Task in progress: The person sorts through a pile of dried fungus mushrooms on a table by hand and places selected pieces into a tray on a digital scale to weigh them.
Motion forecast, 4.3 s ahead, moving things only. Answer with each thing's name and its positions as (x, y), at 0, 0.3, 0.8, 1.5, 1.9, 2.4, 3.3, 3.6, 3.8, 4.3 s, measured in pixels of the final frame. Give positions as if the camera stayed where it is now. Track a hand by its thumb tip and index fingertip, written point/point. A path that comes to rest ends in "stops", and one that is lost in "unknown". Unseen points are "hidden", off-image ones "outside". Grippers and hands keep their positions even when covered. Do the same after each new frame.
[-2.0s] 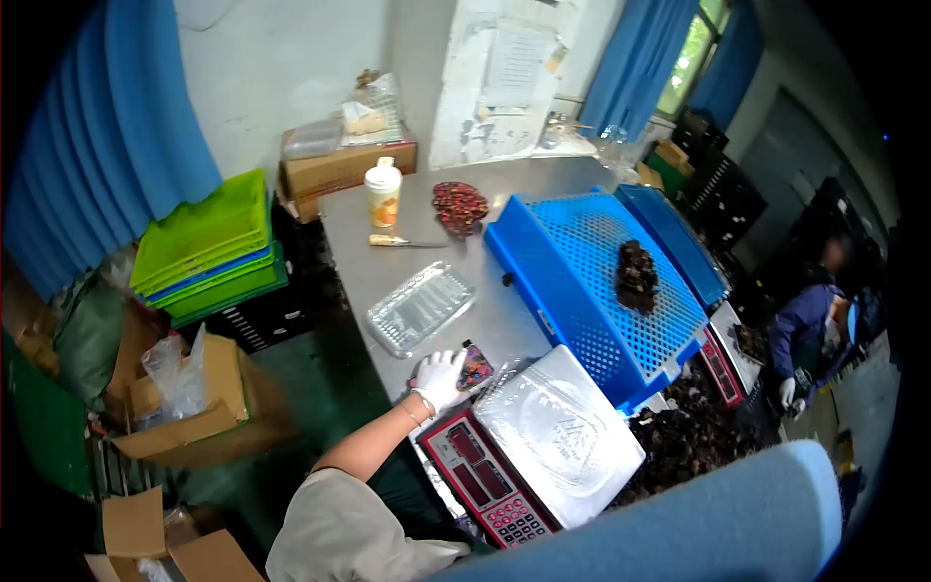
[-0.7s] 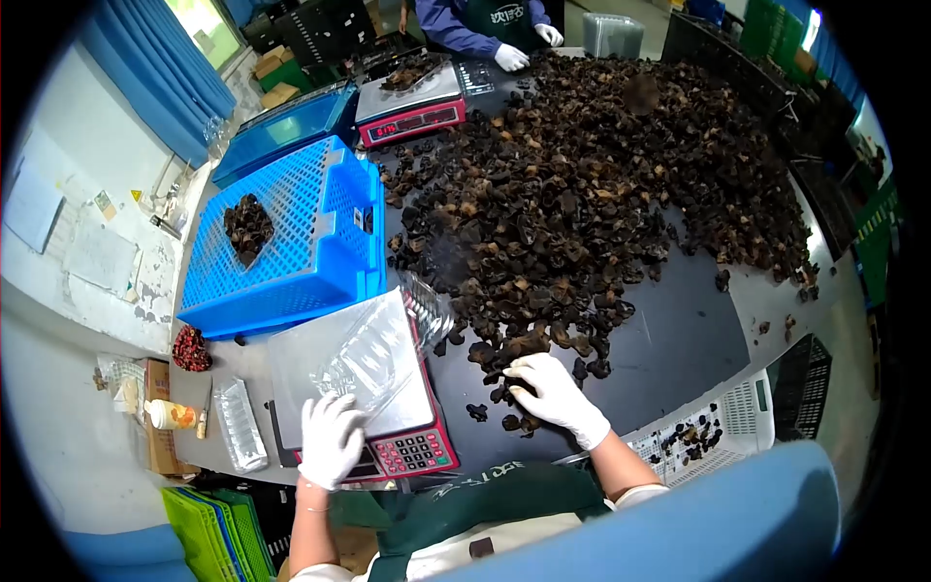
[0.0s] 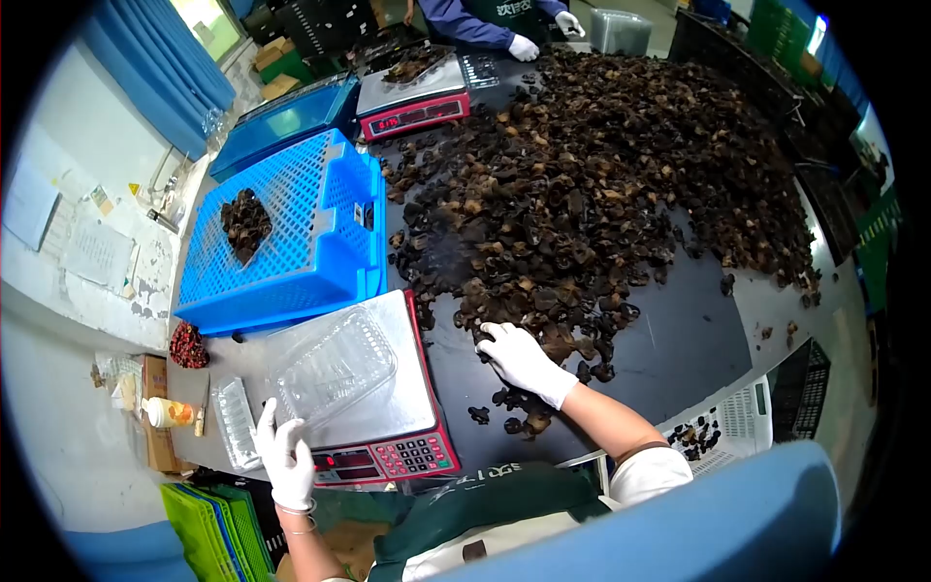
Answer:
handful of dark fungus mushrooms: hidden hidden hidden hidden (548, 374) (525, 379) (546, 381) (543, 400) (531, 411) (532, 357)
left hand: (295, 444)/(298, 426) (443, 442)/(447, 418) (504, 352)/(503, 339) (535, 344)/(534, 320) (518, 393)/(515, 388) (499, 399)/(491, 374) (531, 374)/(533, 358) (523, 448)/(485, 386) (518, 458)/(485, 396) (529, 371)/(519, 322)
right hand: (493, 360)/(481, 349) (540, 341)/(533, 338) (592, 394)/(589, 385) (592, 358)/(601, 335) (599, 347)/(601, 341) (533, 381)/(538, 360) (561, 382)/(564, 360) (569, 434)/(585, 375) (540, 452)/(562, 393) (534, 374)/(537, 324)

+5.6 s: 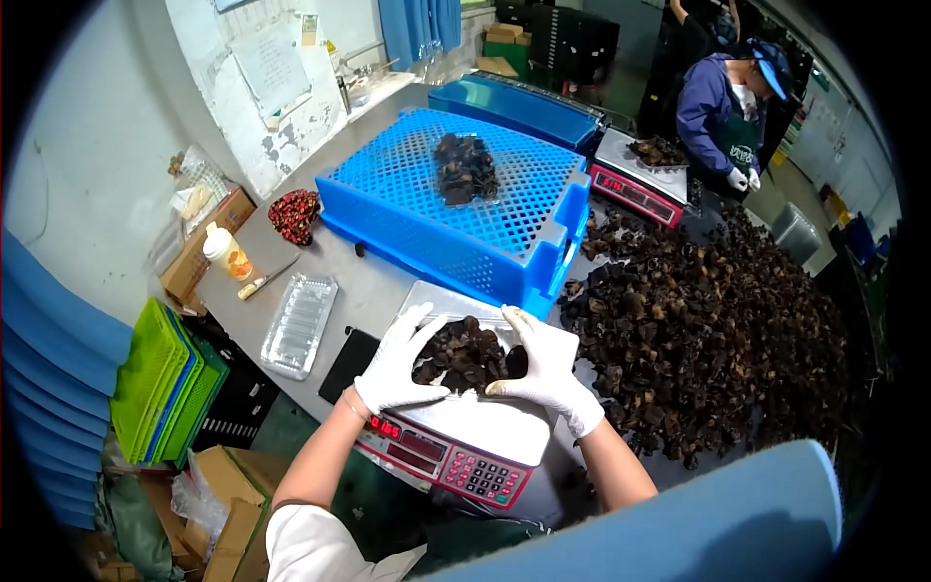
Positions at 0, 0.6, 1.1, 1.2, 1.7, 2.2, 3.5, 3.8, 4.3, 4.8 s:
left hand: (443, 386)/(439, 317) (463, 401)/(461, 365) (578, 493)/(591, 475) (579, 494)/(580, 489) (566, 496)/(578, 486) (413, 342)/(416, 315) (473, 398)/(481, 343) (489, 401)/(497, 351) (470, 407)/(466, 339) (496, 405)/(500, 352)
right hand: (485, 391)/(507, 311) (592, 421)/(603, 396) (637, 462)/(639, 453) (652, 446)/(653, 437) (495, 333)/(498, 307) (549, 346)/(543, 317) (663, 400)/(653, 397) (718, 468)/(718, 463) (580, 414)/(579, 403) (553, 365)/(551, 357)

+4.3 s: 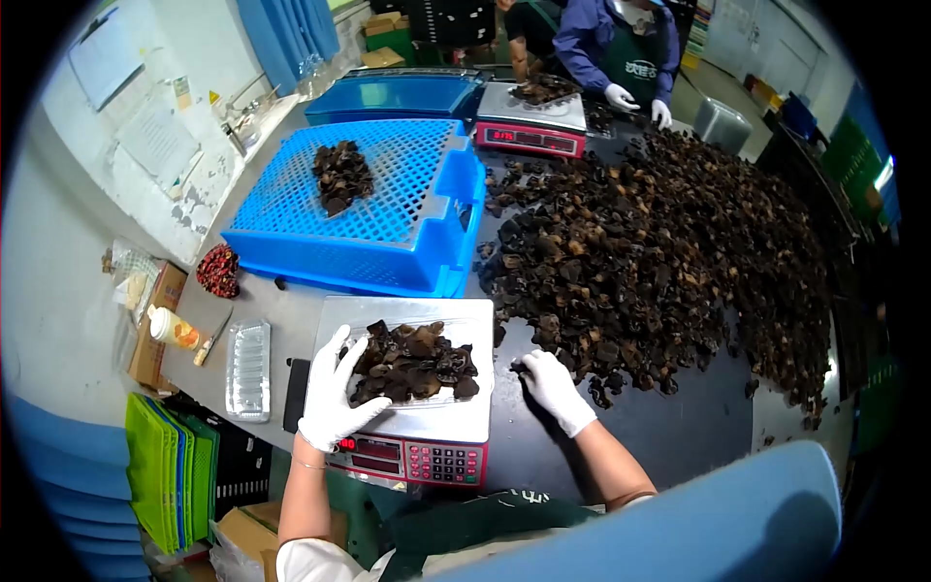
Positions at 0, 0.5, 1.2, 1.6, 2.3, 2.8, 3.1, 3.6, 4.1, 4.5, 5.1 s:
clear plastic tray: (407, 362) (407, 362) (407, 362) (407, 362) (407, 362) (407, 362) (411, 357) (410, 265) (397, 212) (361, 187) (360, 167)
handful of dark fungus mushrooms: (410, 362) (410, 362) (410, 362) (410, 362) (410, 362) (410, 362) (414, 357) (409, 260) (397, 207) (361, 185) (360, 166)
left hand: (390, 403)/(363, 341) (420, 394)/(403, 342) (396, 392)/(368, 346) (346, 402)/(319, 366) (307, 409)/(282, 383) (314, 400)/(301, 379) (337, 368)/(335, 358) (337, 295)/(336, 286) (338, 246)/(331, 243) (330, 225)/(320, 227) (268, 305)/(259, 297)
right hand: (525, 375)/(519, 364) (455, 340)/(450, 333) (542, 411)/(539, 396) (566, 390)/(569, 380) (414, 338)/(419, 331) (540, 331)/(541, 319) (484, 378)/(489, 361) (485, 244)/(479, 239) (476, 242)/(468, 238) (551, 317)/(538, 309) (629, 377)/(619, 366)

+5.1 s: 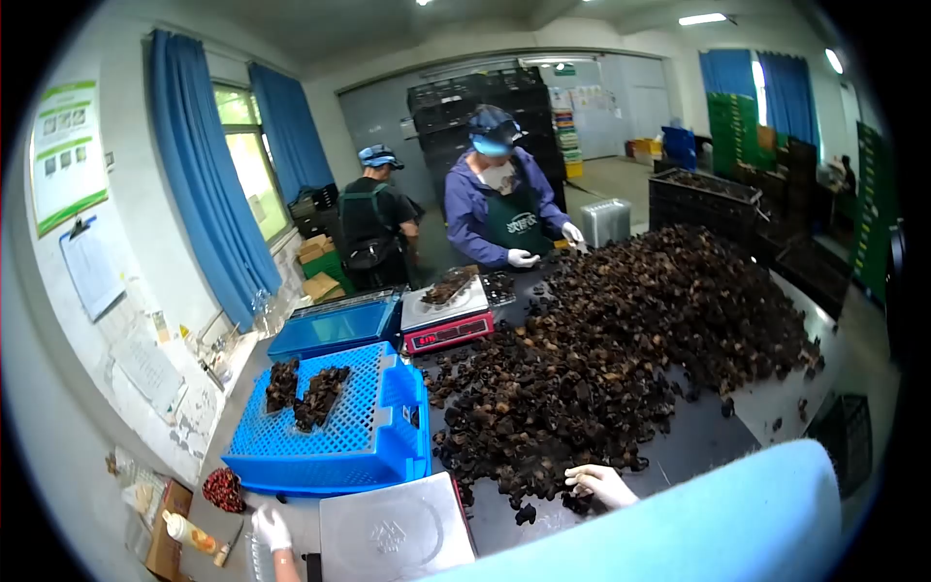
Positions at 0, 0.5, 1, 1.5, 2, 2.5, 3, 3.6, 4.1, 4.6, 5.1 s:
clear plastic tray: (259, 557) (269, 555) (275, 563) (375, 538) stops
small clump of dark fungus mushrooms: hidden hidden hidden hidden (565, 522) (533, 556) (529, 568) (506, 579) (366, 543) (394, 535) (419, 538)
left hand: (274, 512)/(265, 506) (281, 549)/(277, 549) (251, 560)/(251, 561) outside/(358, 560) (532, 569)/(545, 549) (519, 538)/(532, 541) (542, 566)/(543, 551) (517, 577)/(515, 569) (375, 542)/(367, 531) (385, 529)/(372, 512) (390, 537)/(374, 519)
right hand: (577, 478)/(566, 474) (562, 494)/(554, 489) (582, 503)/(579, 495) (511, 515)/(507, 495) (562, 507)/(555, 501) (525, 553)/(521, 541) (574, 540)/(566, 533) (497, 505)/(487, 499) (469, 491)/(468, 489) (411, 530)/(400, 516) (508, 563)/(513, 533)

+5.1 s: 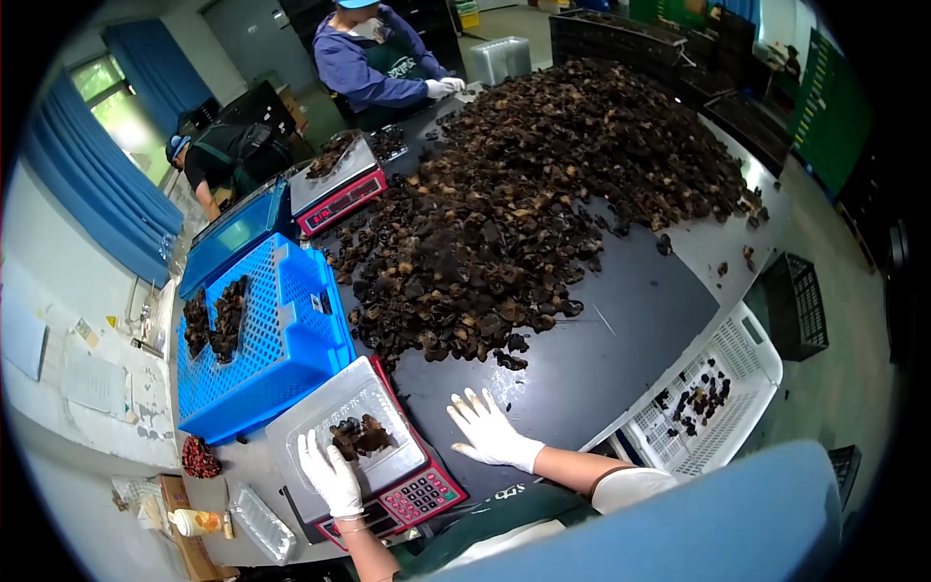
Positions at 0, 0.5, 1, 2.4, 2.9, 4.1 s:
left hand: (330, 448)/(310, 433) (371, 455)/(341, 434) (523, 406)/(497, 379) (668, 398)/(677, 364) (593, 433)/(598, 400) (435, 333)/(405, 332)
right hand: (458, 442)/(453, 408) (639, 393)/(652, 369) (648, 391)/(669, 368) (637, 510)/(635, 510) (660, 329)/(666, 313) (591, 297)/(591, 276)

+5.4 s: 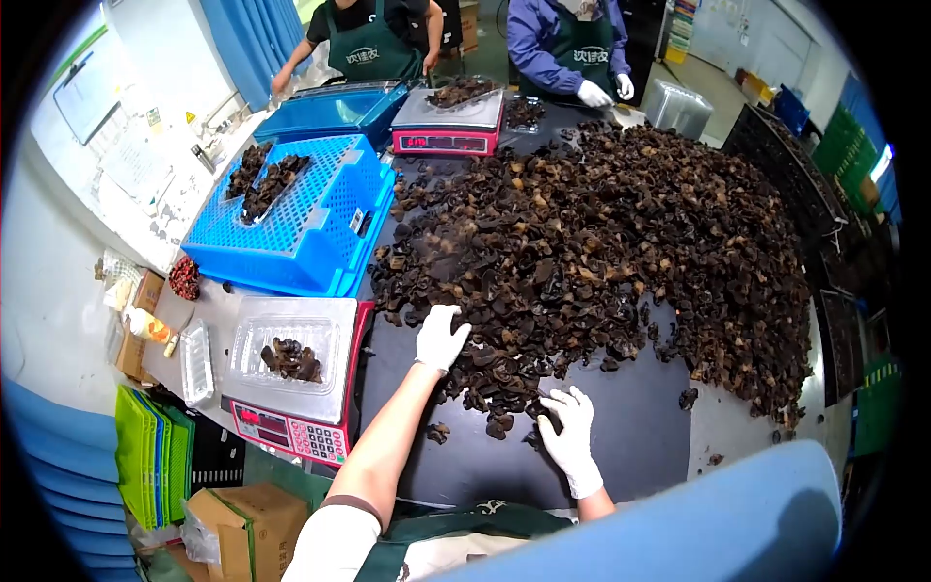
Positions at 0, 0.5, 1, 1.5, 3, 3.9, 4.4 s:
loose batch of dark fungus mushrooms: (495, 383) (482, 379) (465, 394) (468, 400) (461, 411) (470, 425) (458, 417)
left hand: (464, 324)/(458, 311) (550, 434)/(561, 412) (445, 424)/(446, 401) (451, 470)/(444, 440) (487, 465)/(491, 447) (492, 401)/(486, 394) (533, 498)/(550, 475)
right hand: (542, 419)/(545, 402) (539, 440)/(541, 427) (476, 432)/(478, 404) (498, 464)/(502, 432) (571, 499)/(570, 493) (514, 402)/(515, 389) (665, 516)/(675, 508)

